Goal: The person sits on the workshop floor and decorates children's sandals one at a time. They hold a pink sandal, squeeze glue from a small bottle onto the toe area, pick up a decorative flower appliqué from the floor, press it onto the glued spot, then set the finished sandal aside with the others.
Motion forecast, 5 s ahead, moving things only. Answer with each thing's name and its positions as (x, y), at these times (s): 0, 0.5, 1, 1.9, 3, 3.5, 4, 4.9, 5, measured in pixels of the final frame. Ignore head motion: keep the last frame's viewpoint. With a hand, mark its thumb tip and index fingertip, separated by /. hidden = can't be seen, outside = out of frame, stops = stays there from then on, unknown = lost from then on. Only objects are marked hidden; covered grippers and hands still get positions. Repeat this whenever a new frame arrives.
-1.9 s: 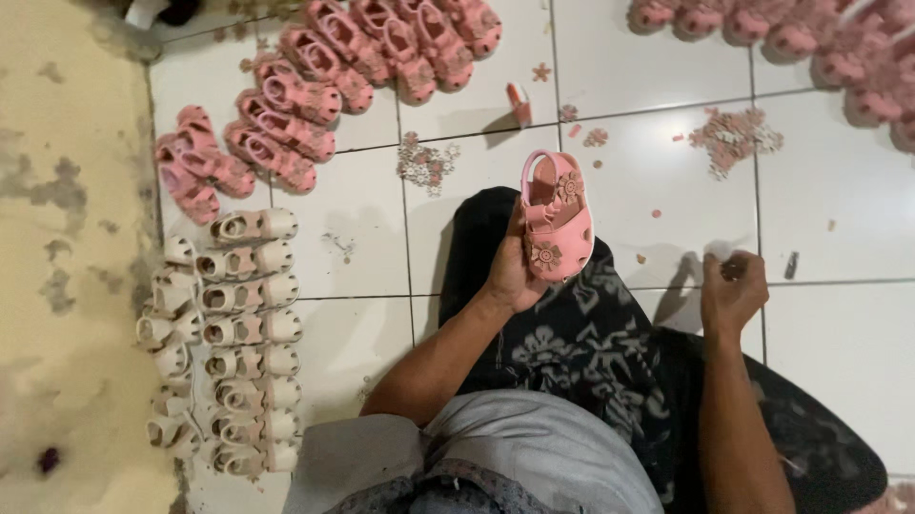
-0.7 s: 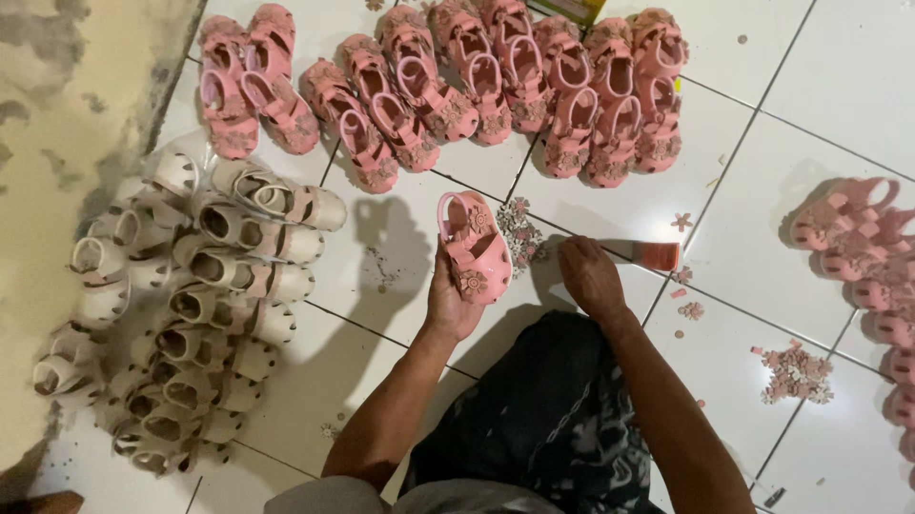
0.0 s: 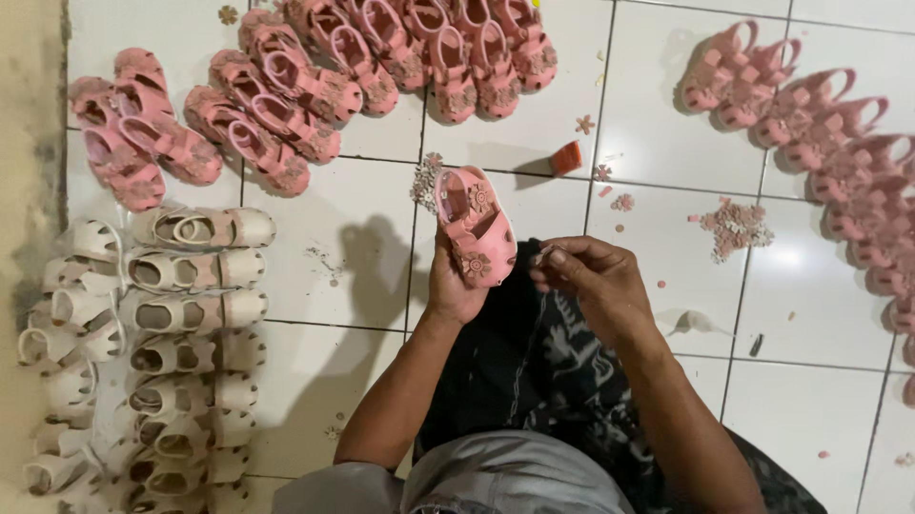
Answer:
pink sandal with flowers: (476, 226) (582, 285) (628, 313) (642, 334) (650, 389) (640, 387) (654, 386) (673, 359) (677, 378)
small flower appliqué: (538, 261) (618, 336) (655, 369) (654, 382) (631, 417) (615, 409) (634, 413) hidden hidden
left hand: (443, 224)/(473, 207) (567, 272)/(601, 273) (604, 292)/(642, 299) (624, 300)/(659, 319) (660, 336)/(646, 351) (652, 354)/(655, 380) (661, 349)/(667, 375) (635, 335)/(655, 338) (651, 335)/(679, 366)
right hand: (557, 253)/(546, 247) (637, 344)/(629, 343) (671, 376)/(660, 378) (665, 385)/(662, 395) (643, 429)/(629, 425) (626, 422)/(611, 418) (653, 425)/(640, 412) (699, 399)/(728, 381) (693, 410)/(708, 396)

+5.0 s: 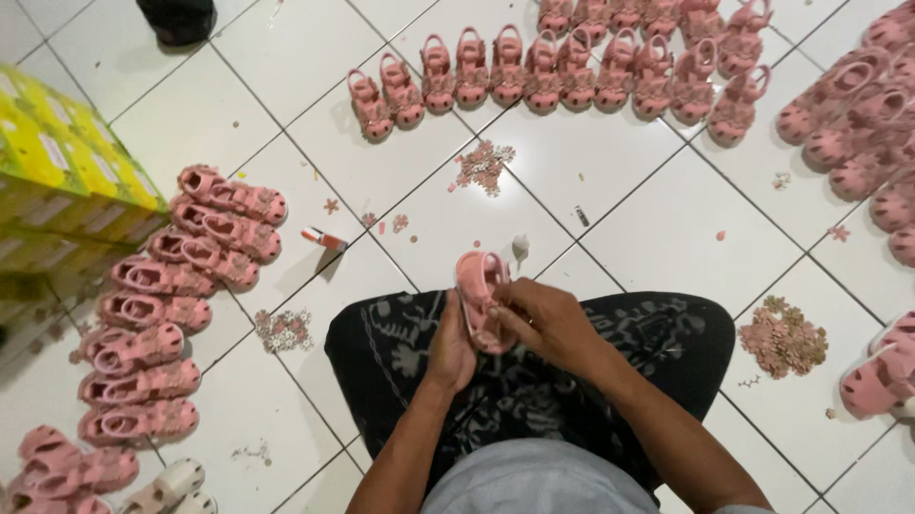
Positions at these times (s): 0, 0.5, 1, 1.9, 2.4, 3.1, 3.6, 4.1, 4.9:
pink sandal with flowers: (485, 300) (525, 318) (561, 185) (522, 7) stops
left hand: (450, 289)/(488, 289) (484, 284)/(510, 272) (469, 229)/(446, 203) (469, 229)/(446, 208) (451, 209)/(437, 194) (423, 310)/(475, 291) (403, 341)/(420, 353) (419, 320)/(416, 314) (687, 392)/(698, 366)
right hand: (494, 312)/(495, 294) (537, 327)/(540, 311) (570, 184)/(576, 171) (526, 25)/(534, 9) (541, 253)/(532, 242) (430, 344)/(404, 308) (508, 347)/(521, 348) (556, 342)/(558, 331) (883, 375)/outside

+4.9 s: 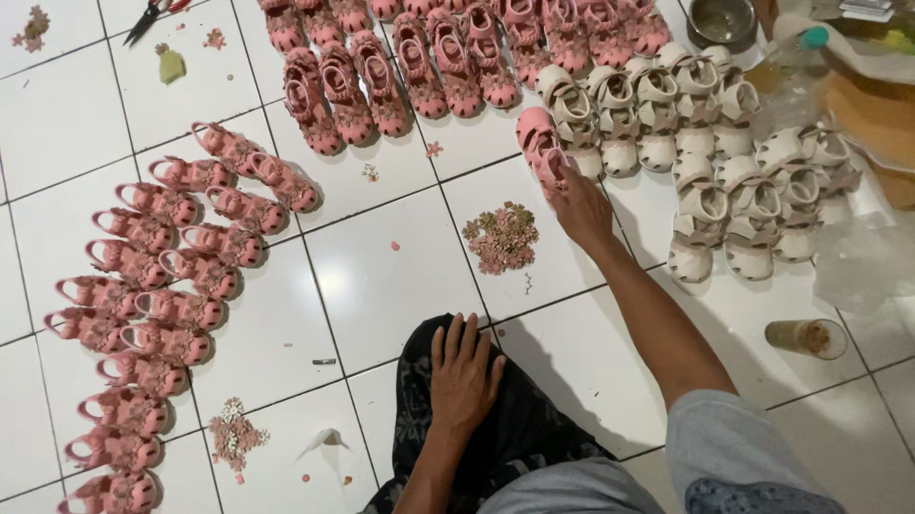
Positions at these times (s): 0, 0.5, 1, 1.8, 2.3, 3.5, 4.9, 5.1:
pink sandal: (552, 170) (542, 243) (382, 417) outside outside outside outside outside
left hand: (501, 355)/(484, 330) (496, 355)/(483, 330) (343, 402)/(367, 386) outside outside outside outside/(337, 491) outside/(320, 496)
right hand: (545, 184)/(559, 157) (546, 240)/(554, 234) (391, 407)/(363, 395) outside outside outside outside outside

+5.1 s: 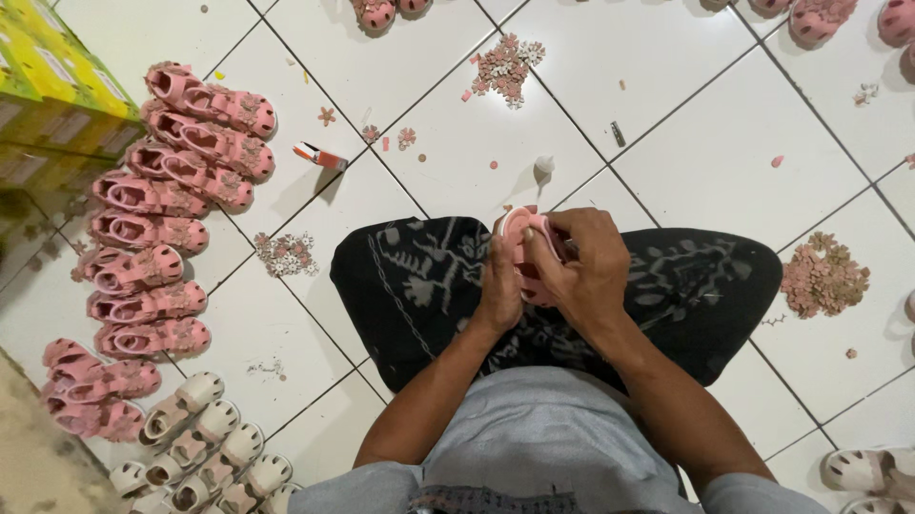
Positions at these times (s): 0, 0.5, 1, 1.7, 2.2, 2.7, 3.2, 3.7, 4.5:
pink sandal: (526, 254) (519, 252) (504, 244) (504, 238) (490, 192) (491, 184) (494, 198) stops
small white glue bottle: (543, 168) (543, 168) (543, 168) (543, 168) (547, 166) (592, 226) (618, 272) (596, 289) (587, 286)
left hand: (492, 238)/(530, 208) (467, 216)/(529, 210) (454, 211)/(515, 209) (457, 208)/(512, 199) (450, 161)/(500, 147) (445, 164)/(508, 155) (442, 184)/(503, 172) (440, 190)/(492, 170) (447, 193)/(491, 171)
right hand: (523, 226)/(546, 213) (548, 245)/(555, 214) (576, 201)/(584, 188) (537, 245)/(546, 212) (536, 166)/(549, 152) (596, 239)/(594, 223) (623, 276)/(629, 256) (599, 288)/(612, 271) (595, 287)/(604, 270)

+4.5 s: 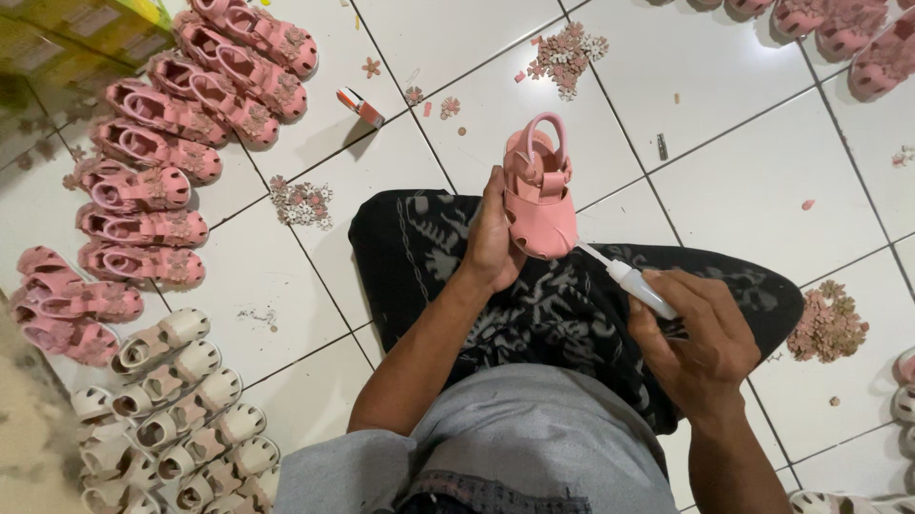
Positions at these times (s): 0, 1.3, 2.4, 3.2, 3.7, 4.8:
pink sandal: (539, 191) (543, 191) (540, 192) (516, 188) (500, 197) (642, 224)
small white glue bottle: (639, 287) (638, 288) (637, 284) (660, 197) (607, 155) hidden
left hand: (494, 170)/(542, 157) (498, 170)/(544, 157) (497, 171)/(541, 158) (472, 168)/(524, 158) (461, 174)/(511, 169) (632, 188)/(668, 207)
right hand: (636, 291)/(654, 275) (637, 289)/(653, 273) (630, 289)/(649, 272) (651, 203)/(661, 192) (599, 145)/(616, 150) (763, 368)/(772, 358)

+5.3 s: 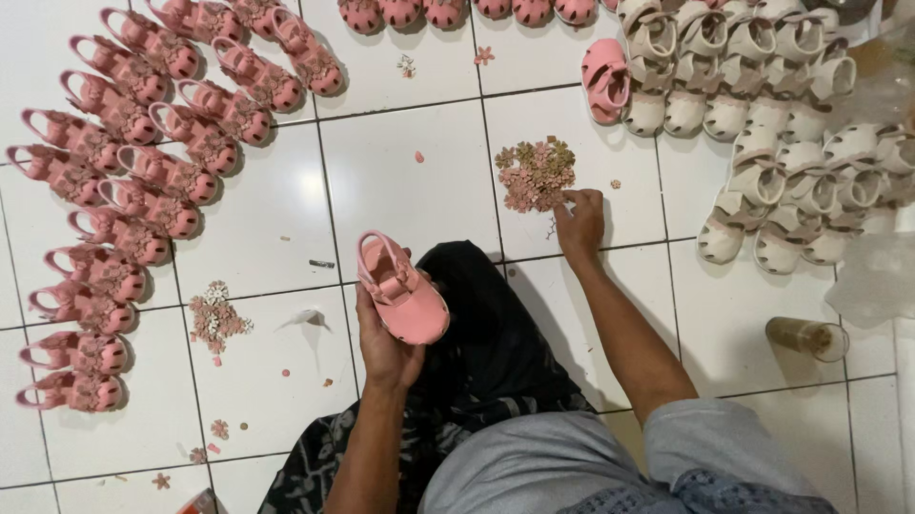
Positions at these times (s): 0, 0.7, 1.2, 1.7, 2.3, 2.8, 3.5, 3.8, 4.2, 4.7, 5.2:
pink sandal: (402, 288) (384, 293) (337, 334) (320, 370) (311, 390) (319, 393) (347, 392) (344, 403) (352, 400) (366, 399) (353, 408)
pink flower appliqué: (559, 198) (513, 208) (399, 344) (356, 403) (343, 412) (357, 408) (365, 437) (364, 446) (372, 442) (388, 438) (370, 446)
left hand: (359, 286)/(399, 257) (340, 296)/(377, 264) (294, 356)/(325, 315) (278, 401)/(304, 351) (273, 424)/(306, 370) (275, 416)/(312, 368) (301, 385)/(346, 359) (293, 400)/(342, 364) (303, 394)/(352, 371) (316, 400)/(360, 373) (309, 404)/(349, 371)
right hand: (551, 192)/(561, 180) (521, 209)/(515, 200) (408, 337)/(405, 332) (368, 401)/(369, 389) (348, 406)/(353, 399) (359, 396)/(364, 385) (360, 441)/(365, 430) (365, 447)/(366, 440) (372, 441)/(375, 437) (384, 441)/(386, 437) (371, 447)/(371, 436)

